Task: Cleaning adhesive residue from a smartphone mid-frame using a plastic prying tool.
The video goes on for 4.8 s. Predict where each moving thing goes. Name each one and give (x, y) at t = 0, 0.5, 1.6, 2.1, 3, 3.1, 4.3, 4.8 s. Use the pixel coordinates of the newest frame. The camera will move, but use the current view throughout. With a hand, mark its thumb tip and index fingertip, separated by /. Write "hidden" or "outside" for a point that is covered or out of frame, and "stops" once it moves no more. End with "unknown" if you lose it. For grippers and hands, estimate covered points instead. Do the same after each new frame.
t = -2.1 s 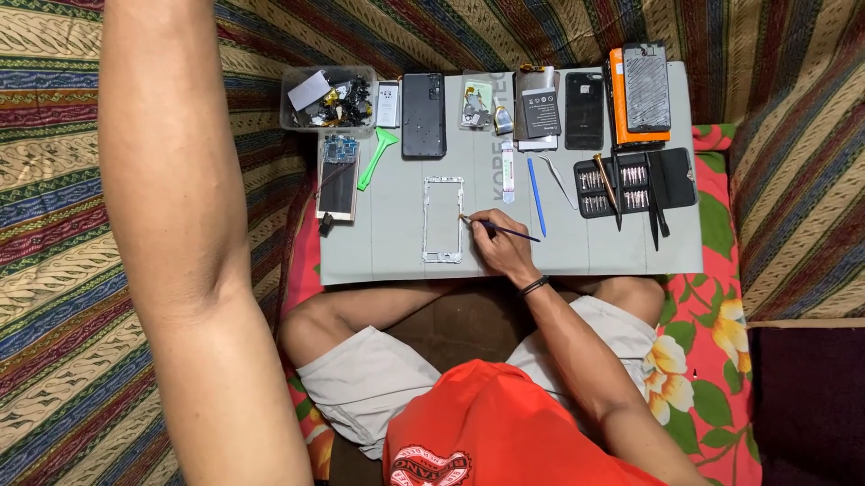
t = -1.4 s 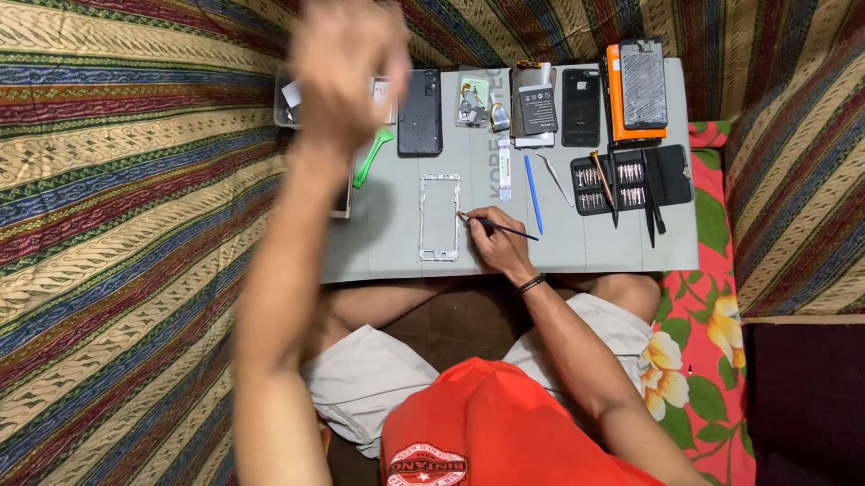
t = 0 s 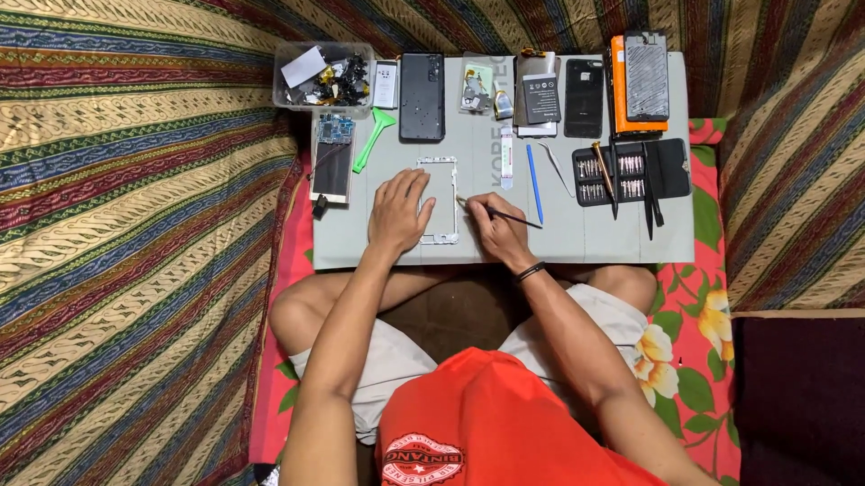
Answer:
white smartphone mid-frame: (437, 200) (435, 202) (438, 199) (438, 197) (436, 212) (434, 210) (411, 204) (391, 214)
thin black-handled brush: (499, 213) (492, 213) (500, 208) (499, 208) (511, 182) (512, 181) (512, 180) (518, 173)
right hand: (472, 202)/(471, 211) (472, 205)/(472, 214) (470, 207)/(470, 216) (469, 209)/(466, 215) (479, 181)/(478, 183) (483, 185)/(483, 187) (485, 172)/(483, 168) (486, 170)/(485, 167)

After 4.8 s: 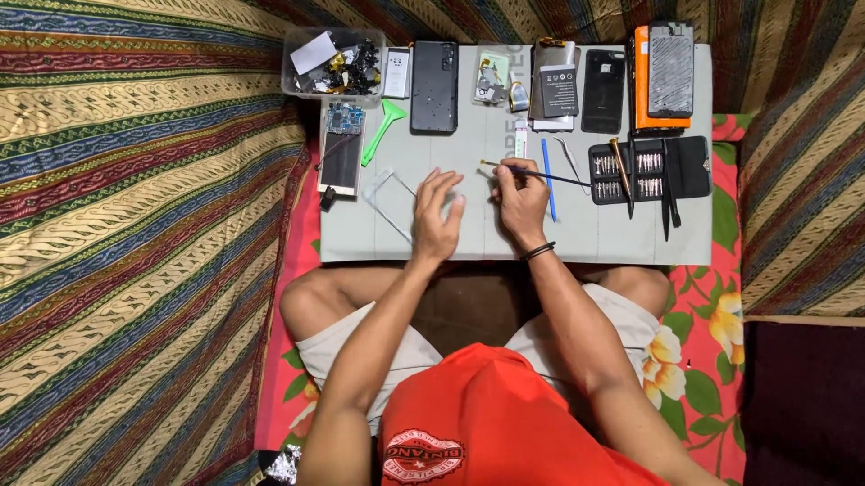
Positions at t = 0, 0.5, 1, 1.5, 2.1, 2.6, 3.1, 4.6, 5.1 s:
white smartphone mid-frame: (404, 211) (421, 204) (439, 185) stops
thin black-handled brush: (535, 174) (524, 175) (522, 153) (520, 153) (529, 162) (519, 162) (519, 154) (516, 175) (514, 174)
left hand: (459, 201)/(459, 179) (454, 232)/(440, 188) (475, 207)/(458, 166) stops
right hand: (502, 169)/(501, 166) (491, 174)/(491, 179) (494, 157)/(494, 169) (494, 157)/(494, 166) (496, 159)/(494, 165) (495, 161)/(494, 164) (500, 161)/(499, 170) (491, 174)/(489, 186) (490, 177)/(489, 190)

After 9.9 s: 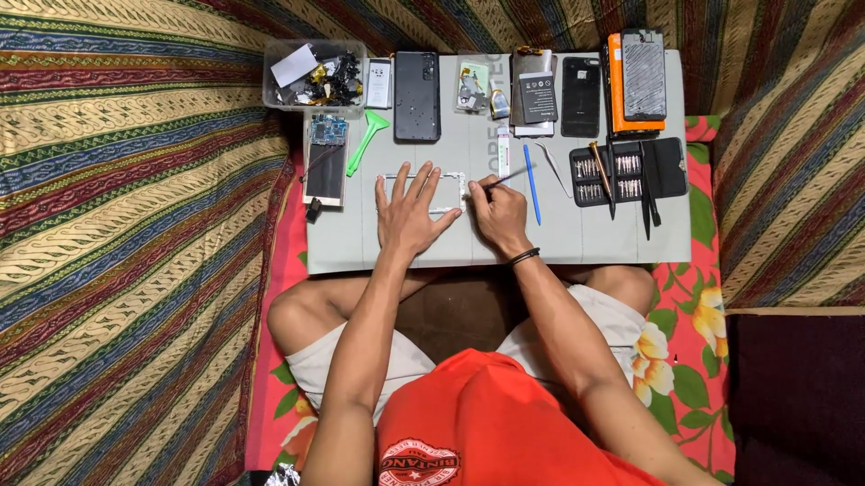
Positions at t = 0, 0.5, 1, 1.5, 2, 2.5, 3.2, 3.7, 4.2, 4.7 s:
thin black-handled brush: (499, 181) (493, 184) (495, 185) (492, 181) (489, 180) (486, 190) (488, 186) (511, 200) (502, 206) (498, 208)

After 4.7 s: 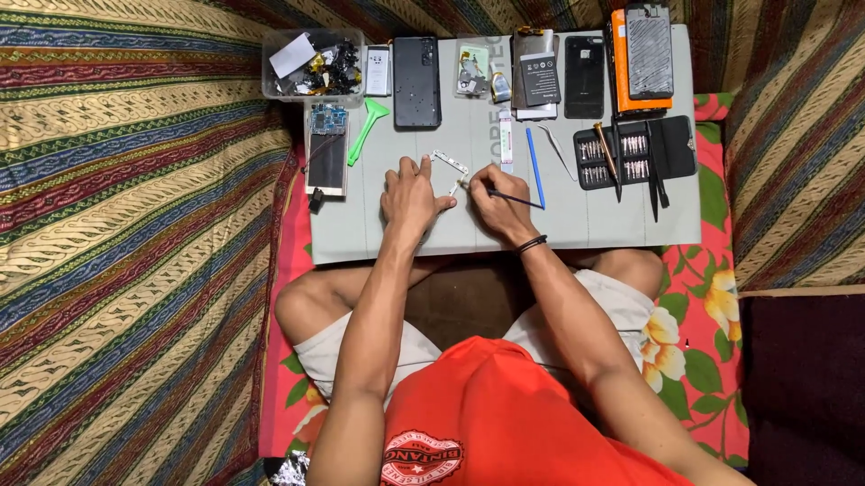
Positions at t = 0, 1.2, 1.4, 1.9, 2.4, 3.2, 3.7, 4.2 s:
thin black-handled brush: (500, 194) (495, 153) (493, 152) (490, 157) (485, 162) (483, 169) (482, 173) (480, 176)
left hand: (453, 204)/(425, 163) (432, 183)/(422, 167) (431, 181)/(422, 168) (431, 181)/(421, 167) (427, 177)/(419, 167) (423, 176)/(414, 167) stops
right hand: (474, 182)/(474, 187) (466, 164)/(474, 182) (464, 167)/(471, 182) (463, 167)/(470, 182) (461, 180)/(464, 188) stops

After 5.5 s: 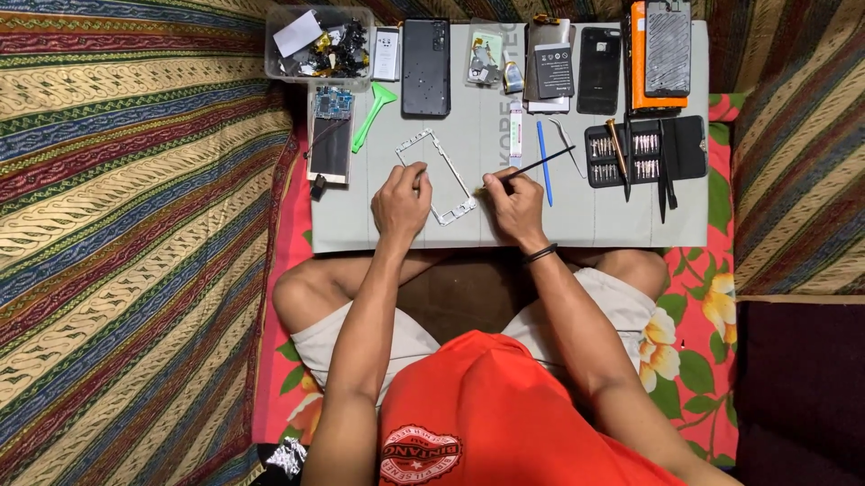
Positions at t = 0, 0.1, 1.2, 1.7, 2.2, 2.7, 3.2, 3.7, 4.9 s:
thin black-handled brush: (524, 167) (525, 168) (539, 170) (534, 184) (524, 180) (526, 176) (528, 167) (530, 160) (524, 166)
left hand: (423, 174)/(424, 168) (425, 175)/(425, 169) (434, 207)/(439, 196) (459, 192)/(452, 190) stops
right hand: (487, 176)/(487, 185) (484, 177)/(484, 186) (498, 178)/(496, 188) (501, 178)/(501, 176) (490, 178)/(488, 176) (493, 178)/(491, 178) (496, 167)/(493, 172) stops

